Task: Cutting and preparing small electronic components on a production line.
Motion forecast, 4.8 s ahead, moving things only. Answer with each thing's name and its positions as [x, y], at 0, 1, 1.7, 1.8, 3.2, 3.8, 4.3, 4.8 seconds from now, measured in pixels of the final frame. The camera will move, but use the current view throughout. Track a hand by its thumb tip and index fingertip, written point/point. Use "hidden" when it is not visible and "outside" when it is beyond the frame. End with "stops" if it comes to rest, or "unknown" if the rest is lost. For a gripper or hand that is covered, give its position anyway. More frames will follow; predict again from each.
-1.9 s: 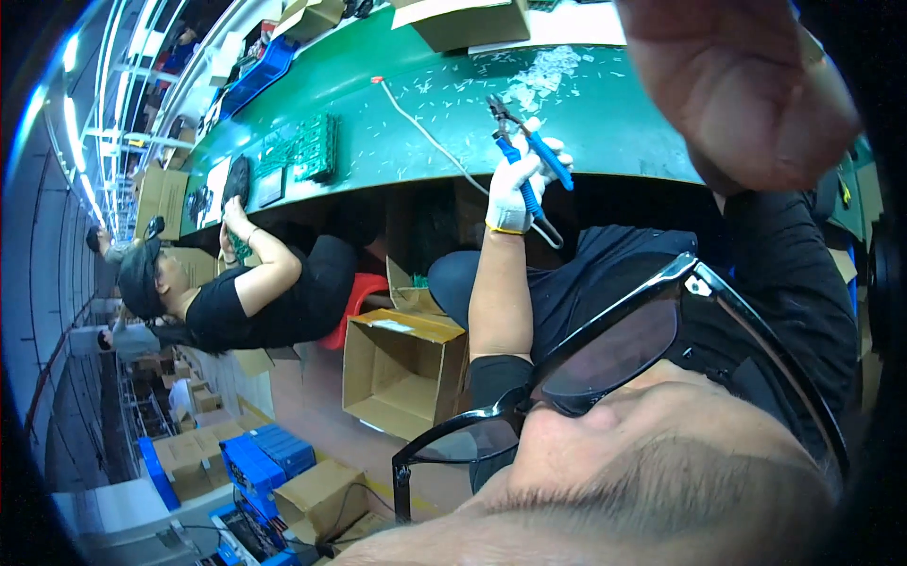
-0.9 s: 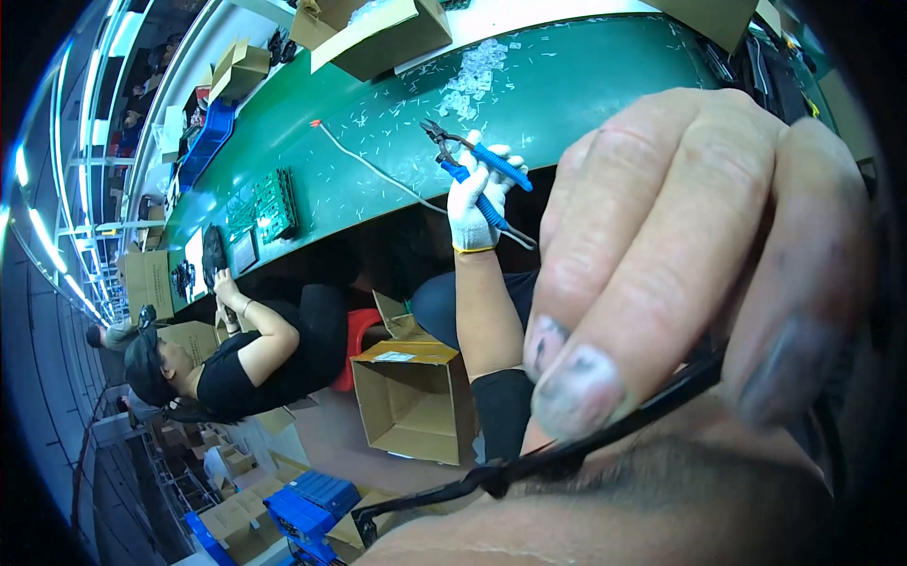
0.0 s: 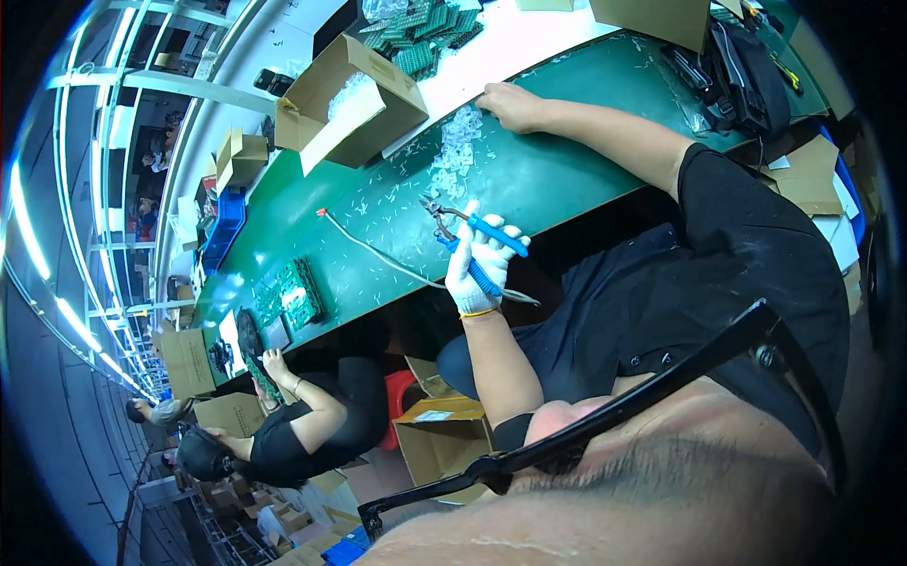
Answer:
blue-handled flush cutters: [462, 231] [481, 235] [469, 241] [448, 243] [481, 231] [471, 232] [469, 231] [478, 229]
left hand: [460, 244]/[475, 203] [512, 261]/[484, 219] [494, 248]/[484, 230] [474, 249]/[461, 224] [500, 252]/[495, 218] [495, 245]/[491, 225] [490, 247]/[488, 221] [496, 244]/[495, 219]
right hand: [495, 111]/[484, 108] [475, 179]/[471, 180] [480, 179]/[476, 176] [501, 170]/[497, 169] [470, 178]/[468, 179] [477, 173]/[478, 175] [491, 146]/[481, 138] [475, 152]/[472, 141]

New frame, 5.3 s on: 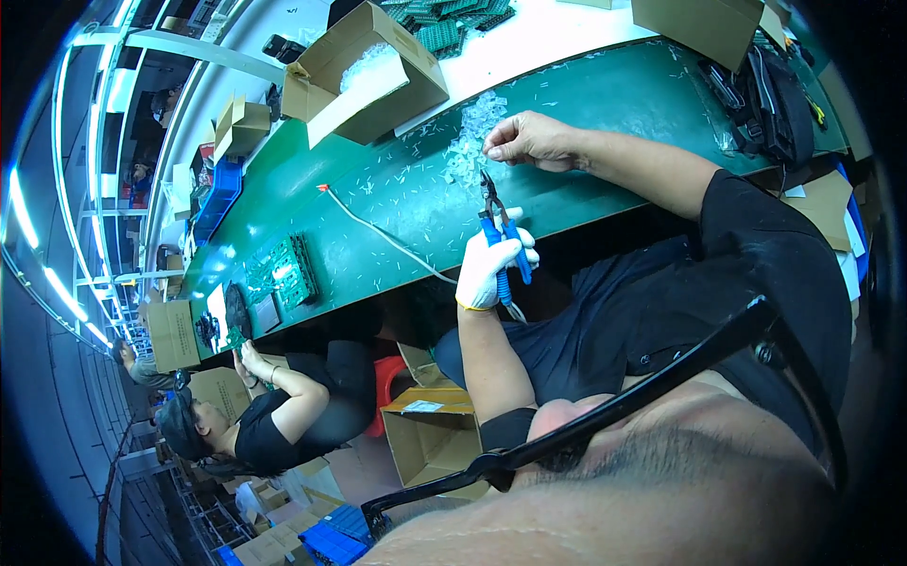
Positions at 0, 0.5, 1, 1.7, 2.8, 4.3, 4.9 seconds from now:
small clear plastic part: hidden hidden hidden hidden [486, 171] [467, 168] [469, 169]
left hand: [515, 242]/[516, 213] [515, 242]/[515, 213] [517, 241]/[518, 218] [503, 235]/[502, 213] [515, 239]/[518, 212] [496, 239]/[503, 215] [503, 235]/[503, 217]
right hand: [489, 156]/[485, 154] [484, 160]/[485, 163] [485, 168]/[487, 168] [546, 163]/[546, 152] [495, 171]/[495, 172] [474, 165]/[477, 164] [479, 171]/[483, 169]

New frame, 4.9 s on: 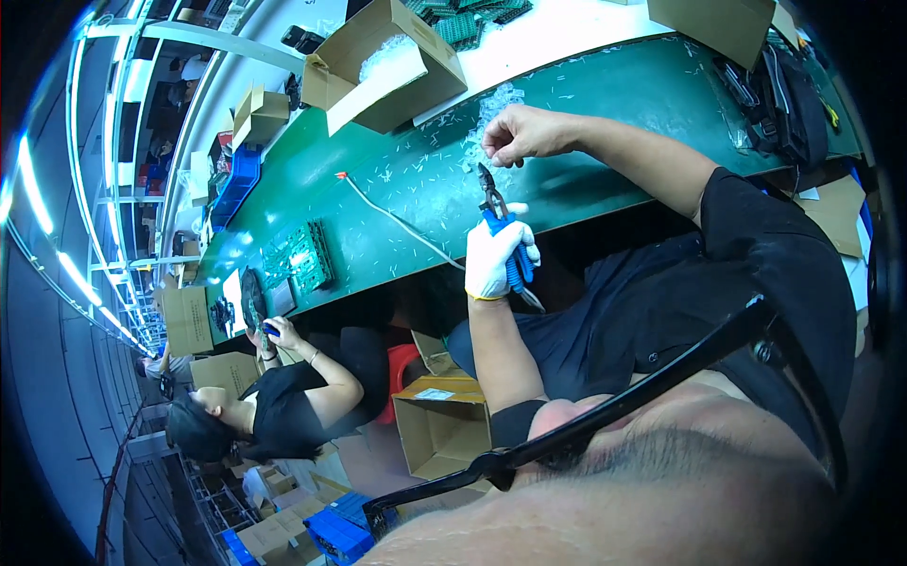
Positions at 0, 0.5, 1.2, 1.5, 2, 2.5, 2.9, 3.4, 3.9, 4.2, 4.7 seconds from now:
left hand: [520, 225]/[520, 207] [500, 219]/[503, 200] [502, 222]/[513, 209] [506, 228]/[516, 209] [517, 234]/[518, 220] [499, 226]/[503, 209] [507, 224]/[512, 207] [505, 224]/[518, 208] stops
right hand: [497, 161]/[501, 159] [499, 175]/[493, 166] [499, 175]/[492, 167] [493, 171]/[487, 163] [502, 172]/[492, 163] [523, 163]/[510, 155] [492, 158]/[485, 153] [490, 157]/[481, 158] [485, 158]/[481, 157] [481, 153]/[480, 154] [480, 161]/[486, 160]

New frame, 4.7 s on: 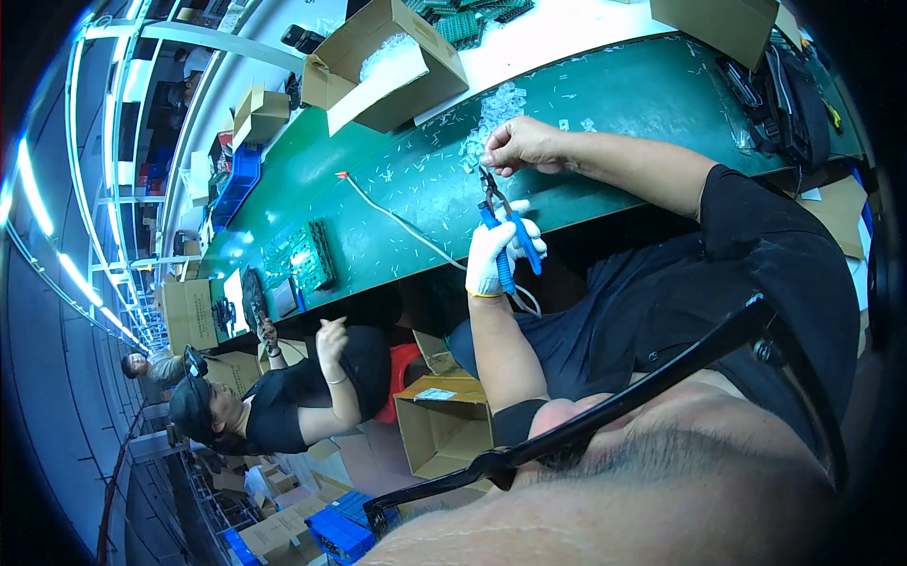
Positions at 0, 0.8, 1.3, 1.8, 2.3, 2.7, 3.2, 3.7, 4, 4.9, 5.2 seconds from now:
blue-handled flush cutters: [500, 211] [481, 216] [487, 214] [498, 210] [497, 211] [498, 213] [479, 218] [491, 212] [493, 211] [498, 213] [482, 216]
small clear plastic part: hidden hidden hidden hidden hidden hidden hidden hidden [483, 145] [481, 165] [496, 155]
left hand: [508, 223]/[523, 205] [493, 217]/[502, 202] [500, 216]/[508, 199] [505, 218]/[519, 205] [504, 220]/[518, 204] [509, 222]/[520, 205] [492, 217]/[499, 202] [504, 219]/[510, 202] [504, 219]/[514, 203] [513, 221]/[519, 208] [494, 216]/[502, 204]
right hand: [481, 161]/[487, 160] [521, 170]/[520, 159] [493, 168]/[491, 160] [490, 164]/[485, 154] [486, 165]/[482, 163] [489, 166]/[485, 165] [529, 156]/[520, 156] [501, 156]/[494, 155] [501, 157]/[490, 147] [492, 169]/[485, 155] [517, 161]/[506, 154]

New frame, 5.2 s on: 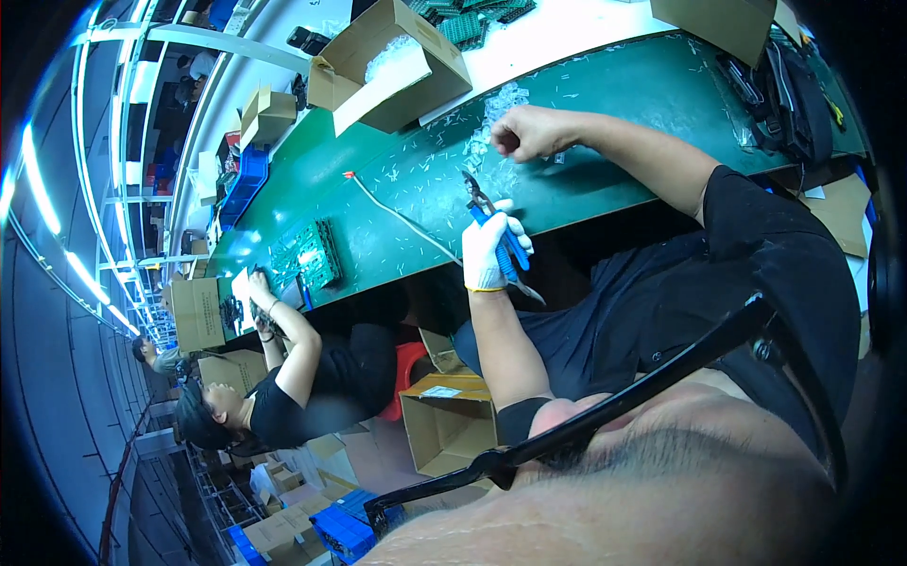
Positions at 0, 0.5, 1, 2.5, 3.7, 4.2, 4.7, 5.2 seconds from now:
left hand: [498, 214]/[506, 203] [484, 210]/[496, 199] [494, 216]/[510, 201] [480, 212]/[488, 199] [513, 224]/[522, 205] [501, 218]/[508, 204] stops
right hand: [521, 161]/[510, 153] [483, 156]/[466, 151] [483, 155]/[478, 152] [521, 154]/[506, 154] [486, 167]/[487, 162] [532, 157]/[527, 154] [497, 152]/[482, 150] [478, 161]/[477, 156]

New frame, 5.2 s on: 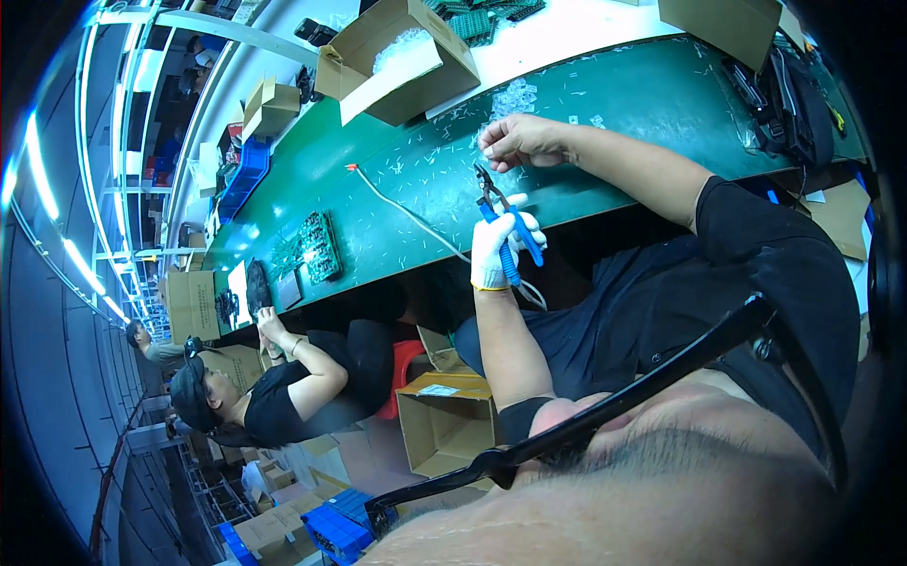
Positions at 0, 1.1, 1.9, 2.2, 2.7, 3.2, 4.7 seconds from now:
small clear plastic part: hidden hidden hidden hidden [490, 145] [488, 166] hidden
right hand: [484, 155]/[483, 150] [490, 160]/[495, 159] [513, 133]/[499, 130] [517, 131]/[508, 122] [497, 144]/[495, 138] [494, 166]/[493, 165] [509, 123]/[489, 105]

